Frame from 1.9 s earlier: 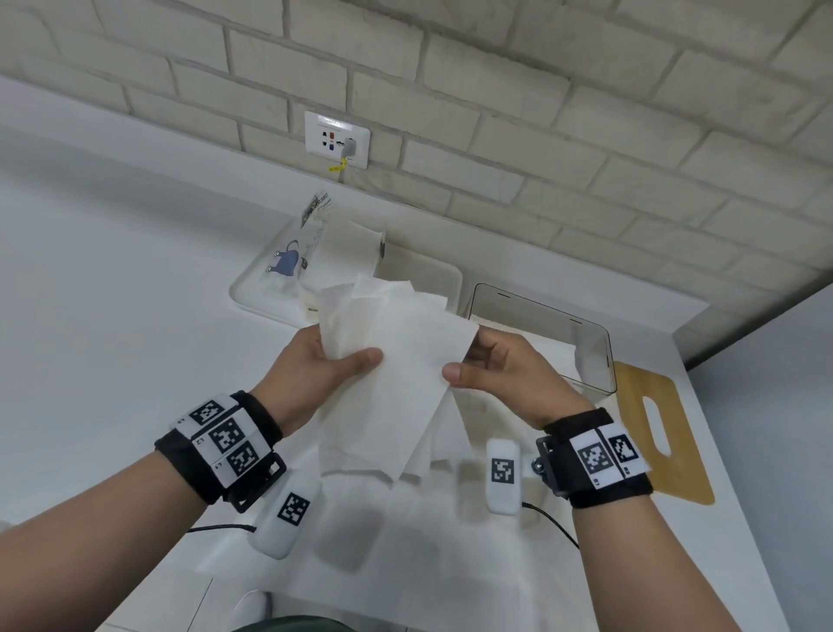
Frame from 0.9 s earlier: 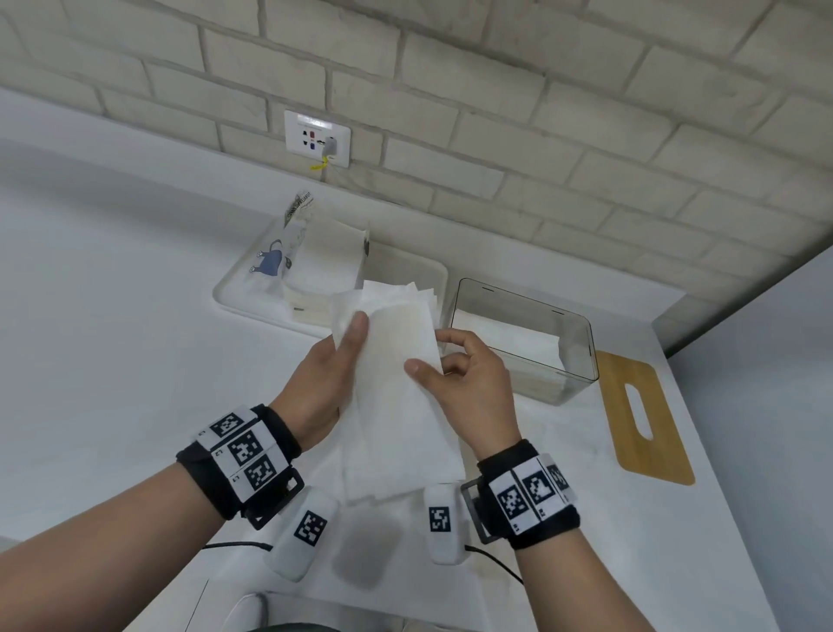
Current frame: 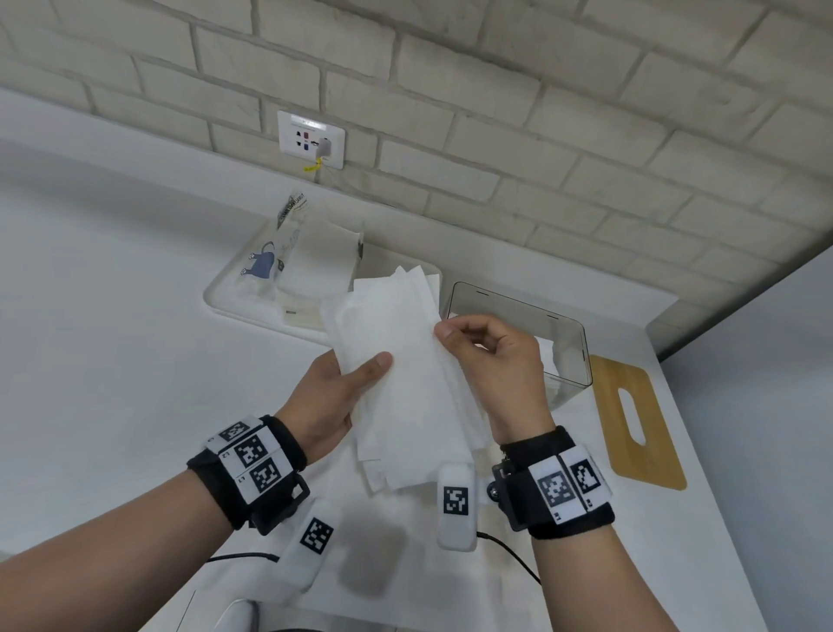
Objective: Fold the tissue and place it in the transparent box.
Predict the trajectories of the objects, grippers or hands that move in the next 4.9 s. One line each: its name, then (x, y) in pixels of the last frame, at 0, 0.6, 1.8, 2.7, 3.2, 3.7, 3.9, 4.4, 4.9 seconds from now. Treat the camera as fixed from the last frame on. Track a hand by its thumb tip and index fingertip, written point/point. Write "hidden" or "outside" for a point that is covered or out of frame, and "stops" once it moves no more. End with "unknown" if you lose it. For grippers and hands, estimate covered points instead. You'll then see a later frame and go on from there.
stack of folded white tissues: (404, 381) (403, 364) (417, 391) (407, 366) (415, 386) (457, 376) (476, 388) (476, 412) (463, 435)
left hand: (382, 354)/(392, 346) (381, 332)/(397, 328) (407, 360)/(415, 354) (388, 343)/(399, 339) (395, 326)/(422, 340) (461, 362)/(456, 347) (473, 375)/(475, 360) (481, 413)/(474, 379) (478, 432)/(473, 409)
right hand: (443, 326)/(447, 330) (424, 335)/(451, 323) (458, 340)/(461, 337) (552, 298)/(559, 292) (453, 367)/(457, 377) (490, 370)/(502, 356) (497, 400)/(548, 348) (486, 420)/(508, 385) (486, 455)/(492, 422)

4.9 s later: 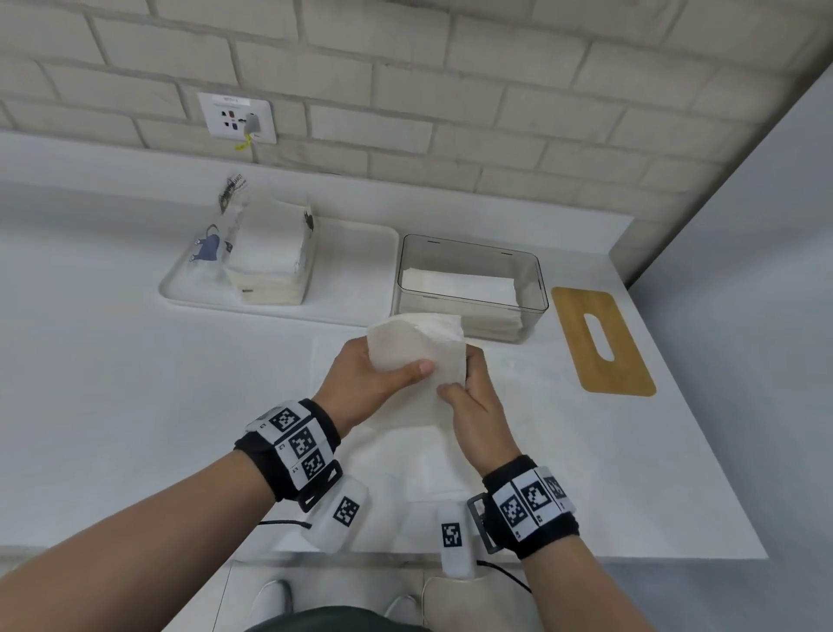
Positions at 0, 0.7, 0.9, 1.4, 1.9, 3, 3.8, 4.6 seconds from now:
stack of folded white tissues: (416, 367) (414, 358) (413, 362) (412, 356) (425, 380) (441, 355) (448, 316) (447, 303)
left hand: (429, 361)/(423, 343) (418, 345)/(413, 331) (421, 360)/(414, 340) (424, 337)/(419, 324) (401, 362)/(404, 349) (442, 347)/(427, 357) (406, 284)/(427, 280) (407, 295)/(412, 276)
right hand: (443, 384)/(441, 350) (459, 365)/(456, 325) (441, 406)/(432, 346) (432, 375)/(422, 349) (470, 386)/(452, 366) (464, 313)/(482, 254) (478, 303)/(492, 285) (501, 289)/(507, 282)

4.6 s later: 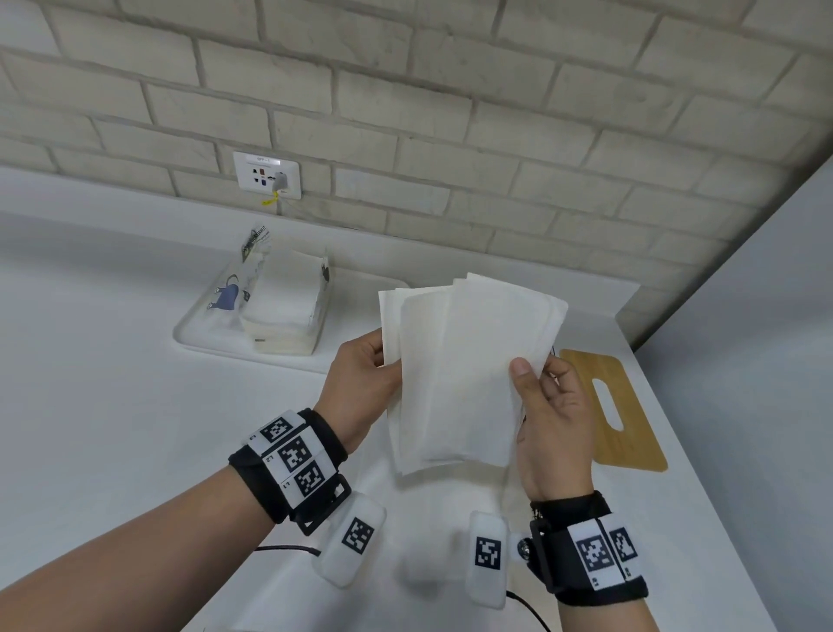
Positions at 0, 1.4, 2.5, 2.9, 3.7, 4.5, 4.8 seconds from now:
stack of folded white tissues: (462, 375) (414, 433) (416, 441) (413, 447) (412, 449) (424, 421) (423, 416)
left hand: (422, 363)/(429, 346) (406, 400)/(412, 389) (403, 400)/(421, 385) (407, 397)/(425, 380) (425, 395)/(431, 399) (419, 383)/(422, 381) (435, 395)/(434, 383)
right hand: (517, 367)/(522, 358) (433, 405)/(440, 402) (427, 410)/(428, 372) (402, 403)/(419, 379) (441, 380)/(433, 375) (461, 352)/(474, 329) (454, 348)/(471, 331)

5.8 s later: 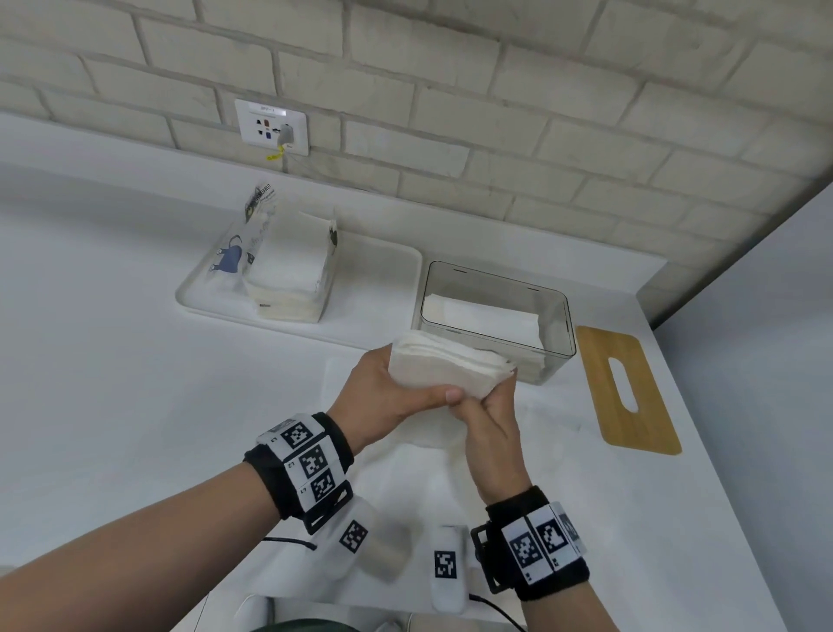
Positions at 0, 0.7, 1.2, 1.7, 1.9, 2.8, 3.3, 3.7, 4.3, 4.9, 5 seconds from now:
stack of folded white tissues: (442, 381) (432, 388) (425, 388) (425, 386) (430, 391) (433, 372) (436, 406) (432, 412) (439, 407) (436, 391) (438, 388)
left hand: (452, 394)/(446, 362) (443, 391)/(440, 368) (436, 381)/(430, 364) (440, 378)/(434, 360) (444, 387)/(439, 362) (445, 361)/(442, 347) (409, 397)/(413, 386) (396, 402)/(404, 396) (431, 388)/(429, 395) (440, 403)/(438, 384) (442, 401)/(441, 381)
right hand: (454, 399)/(468, 355) (464, 378)/(479, 336) (481, 375)/(481, 364) (469, 376)/(478, 370) (476, 375)/(474, 345) (446, 395)/(446, 362) (483, 410)/(474, 388) (485, 424)/(472, 414) (475, 395)/(477, 350) (444, 417)/(460, 376) (447, 406)/(461, 372)

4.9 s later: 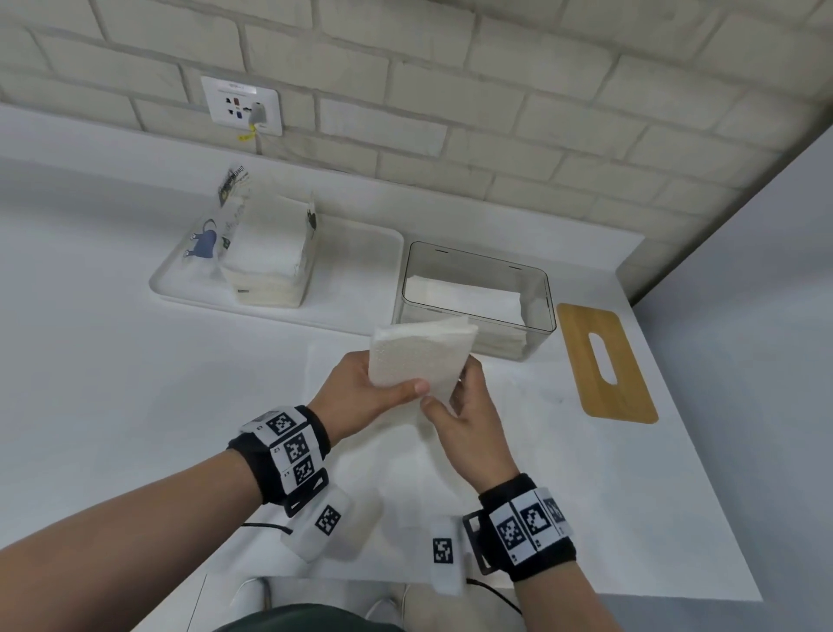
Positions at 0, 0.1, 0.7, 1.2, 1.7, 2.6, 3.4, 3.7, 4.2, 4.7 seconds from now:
stack of folded white tissues: (419, 369) (421, 366) (413, 370) (452, 366) (536, 240) (461, 294) stops
folded white tissue: hidden hidden hidden hidden hidden hidden hidden hidden (301, 341) (228, 338)
loosely folded white tissue: hidden hidden hidden hidden hidden hidden hidden hidden (428, 442) (365, 437)
left hand: (422, 380)/(421, 362) (425, 378)/(423, 359) (420, 372)/(415, 364) (425, 357)/(413, 330) (403, 438)/(380, 410) (360, 403)/(358, 407) (375, 408)/(360, 404) (353, 383)/(345, 390) (295, 353)/(293, 343) (216, 335)/(214, 354)
right hand: (427, 395)/(442, 354) (430, 383)/(443, 349) (444, 389)/(484, 321) (483, 353)/(475, 329) (565, 211)/(554, 199) (468, 277)/(459, 270) (476, 286)/(464, 280) (472, 262)/(459, 253) (434, 398)/(432, 372) (373, 372)/(370, 364)

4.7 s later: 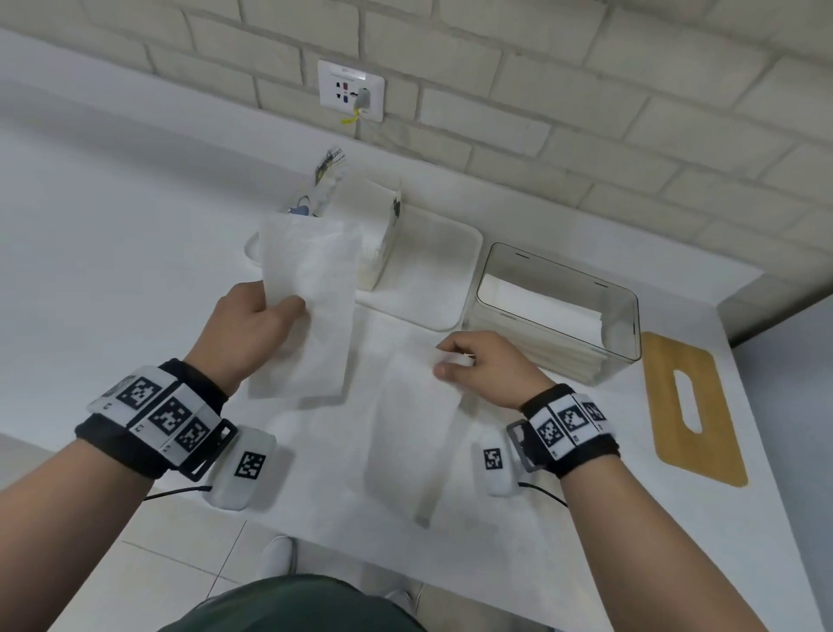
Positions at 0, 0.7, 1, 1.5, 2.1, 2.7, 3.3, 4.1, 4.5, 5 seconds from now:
folded white tissue: (307, 310) (254, 333) (247, 331) (242, 335) (366, 270) (390, 329) (411, 321) (412, 315) (408, 295) (414, 280)
loosely folded white tissue: (416, 430) (357, 400) (355, 391) (340, 389) (368, 349) (395, 398) (405, 376) (404, 403) (393, 405) (411, 392)
left hand: (298, 305)/(292, 322) (245, 313)/(230, 345) (236, 308)/(232, 336) (227, 311)/(222, 339) (342, 283)/(363, 295) (379, 324)/(412, 341) (391, 311)/(413, 318) (409, 309)/(433, 311) (399, 310)/(426, 320) (403, 308)/(421, 324)
right hand: (435, 368)/(433, 359) (414, 356)/(412, 345) (396, 339)/(384, 330) (377, 357)/(387, 333) (413, 313)/(409, 303) (434, 331)/(430, 258) (475, 328)/(462, 317) (429, 299)/(450, 251) (415, 331)/(413, 320) (448, 294)/(450, 287)

